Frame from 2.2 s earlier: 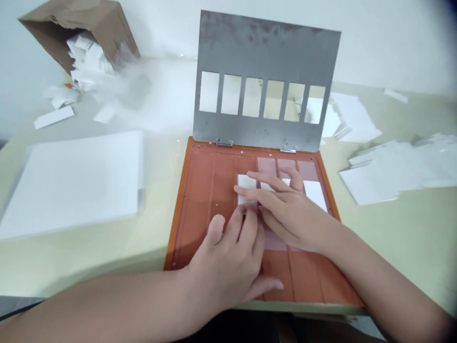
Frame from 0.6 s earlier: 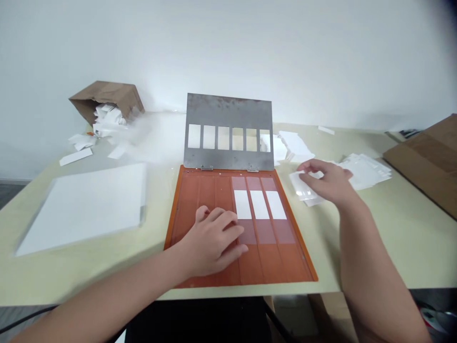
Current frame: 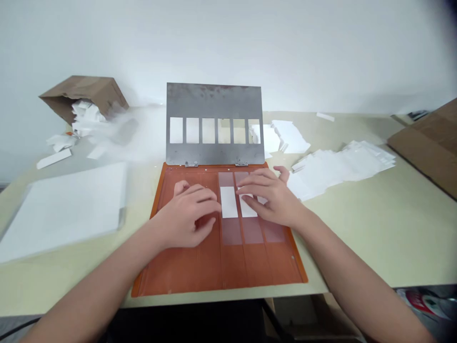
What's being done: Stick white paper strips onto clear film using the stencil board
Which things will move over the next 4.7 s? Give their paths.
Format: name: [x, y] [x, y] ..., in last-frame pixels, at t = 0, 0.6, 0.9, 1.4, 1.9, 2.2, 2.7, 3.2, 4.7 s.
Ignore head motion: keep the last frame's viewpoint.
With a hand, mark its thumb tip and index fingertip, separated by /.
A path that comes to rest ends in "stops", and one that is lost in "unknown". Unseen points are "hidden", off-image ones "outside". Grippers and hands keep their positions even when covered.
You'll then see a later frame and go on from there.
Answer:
left hand: [210, 215]/[218, 218] [222, 262]/[229, 243] [224, 245]/[230, 222] [231, 240]/[229, 227] [230, 239]/[230, 227] [230, 240]/[230, 227] [230, 240]/[230, 226] [230, 241]/[229, 226] [224, 212]/[222, 200]
right hand: [246, 194]/[240, 197] [247, 198]/[234, 207] [244, 204]/[234, 207] [234, 220]/[235, 208] [235, 214]/[236, 209] [236, 211]/[236, 208] [235, 211]/[236, 208] [235, 212]/[235, 208] [235, 205]/[234, 205]

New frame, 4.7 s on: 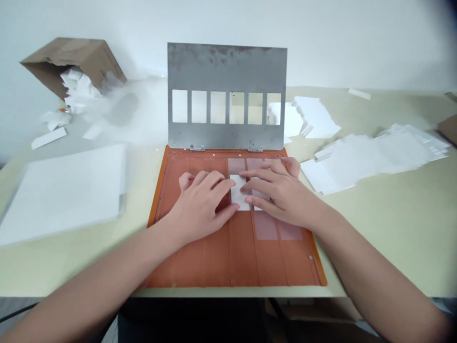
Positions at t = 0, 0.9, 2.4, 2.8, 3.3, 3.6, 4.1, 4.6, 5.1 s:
left hand: [233, 202]/[231, 189] [260, 267]/[249, 217] [265, 261]/[248, 212] stops
right hand: [247, 196]/[244, 195] [244, 196]/[242, 183] [245, 194]/[241, 184] [246, 192]/[241, 184] [245, 183]/[238, 168] [247, 177]/[238, 165] [247, 188]/[241, 195] [250, 186]/[242, 196] [255, 187]/[243, 198]

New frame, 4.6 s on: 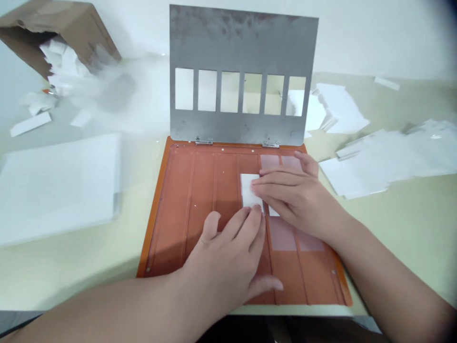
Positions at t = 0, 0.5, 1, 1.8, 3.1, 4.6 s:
white paper strip with clear film: [275, 205] [275, 205] [275, 205] [275, 205] [275, 205] [284, 194]
left hand: [287, 276]/[260, 219] [287, 277]/[259, 219] [289, 278]/[259, 219] [283, 271]/[260, 218] [266, 208]/[259, 198] [274, 226]/[274, 197]
right hand: [267, 188]/[255, 199] [272, 190]/[257, 201] [275, 194]/[246, 204] [261, 183]/[252, 175] unknown

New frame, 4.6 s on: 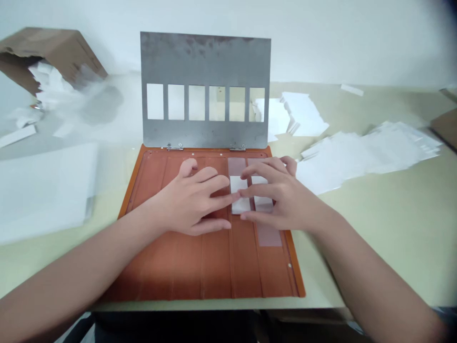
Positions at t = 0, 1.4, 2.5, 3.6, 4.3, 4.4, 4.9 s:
left hand: [231, 224]/[235, 197] [233, 240]/[235, 215] [254, 268]/[243, 216] stops
right hand: [241, 214]/[242, 200] [243, 191]/[244, 197] [244, 189]/[247, 196] [246, 177]/[238, 163] [247, 186]/[241, 191] [247, 187]/[238, 189] [247, 193]/[243, 199]

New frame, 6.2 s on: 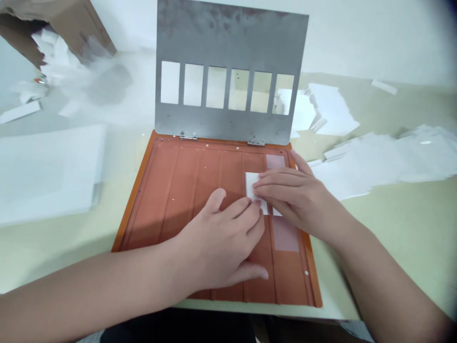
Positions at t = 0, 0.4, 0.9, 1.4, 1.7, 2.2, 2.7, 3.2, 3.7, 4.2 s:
orange stencil board with hinged metal lid: [222, 158] [222, 158] [222, 158] [222, 158] [222, 158] [222, 158] [217, 155] [200, 162] [193, 163] [193, 163]
white paper strip with clear film: [256, 191] [256, 192] [256, 192] [254, 192] [256, 192] [326, 175] hidden hidden hidden hidden
white paper strip with clear film: [281, 197] [281, 197] [281, 197] [281, 197] [281, 197] [281, 197] [281, 197] [281, 197] [281, 197] [256, 202]
left hand: [272, 270]/[261, 215] [265, 274]/[258, 224] [262, 272]/[256, 222] [260, 258]/[251, 218] [259, 261]/[252, 215] [199, 193]/[199, 163] [172, 199]/[183, 169] [146, 206]/[159, 173] [187, 207]/[192, 169] [234, 245]/[243, 225]
right hand: [267, 191]/[256, 200] [270, 190]/[255, 200] [276, 193]/[267, 201] [265, 184]/[262, 175] [258, 183]/[263, 177] [330, 176]/[330, 158] [295, 207]/[288, 182] [265, 216]/[260, 191] [260, 186]/[252, 178] [258, 192]/[253, 179]

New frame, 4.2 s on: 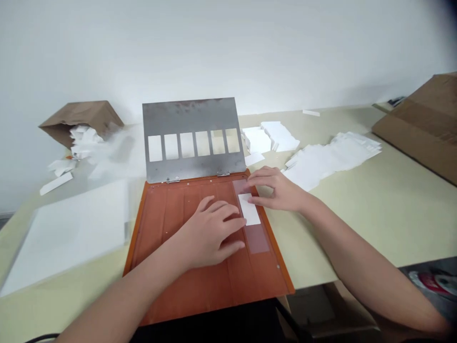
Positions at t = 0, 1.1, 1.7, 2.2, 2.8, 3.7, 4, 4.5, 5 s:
left hand: [241, 242]/[244, 227] [253, 276]/[252, 245] [253, 276]/[252, 246] [254, 276]/[252, 244] [253, 275]/[253, 244] [255, 283]/[260, 250] [253, 269]/[258, 233] [250, 250]/[247, 214] [258, 265]/[254, 223]
right hand: [248, 201]/[243, 193] [253, 226]/[246, 198] [253, 225]/[246, 197] [253, 223]/[246, 198] [253, 225]/[246, 197] [252, 208]/[249, 202] [252, 206]/[249, 202] [253, 228]/[247, 200] [254, 217]/[248, 200]

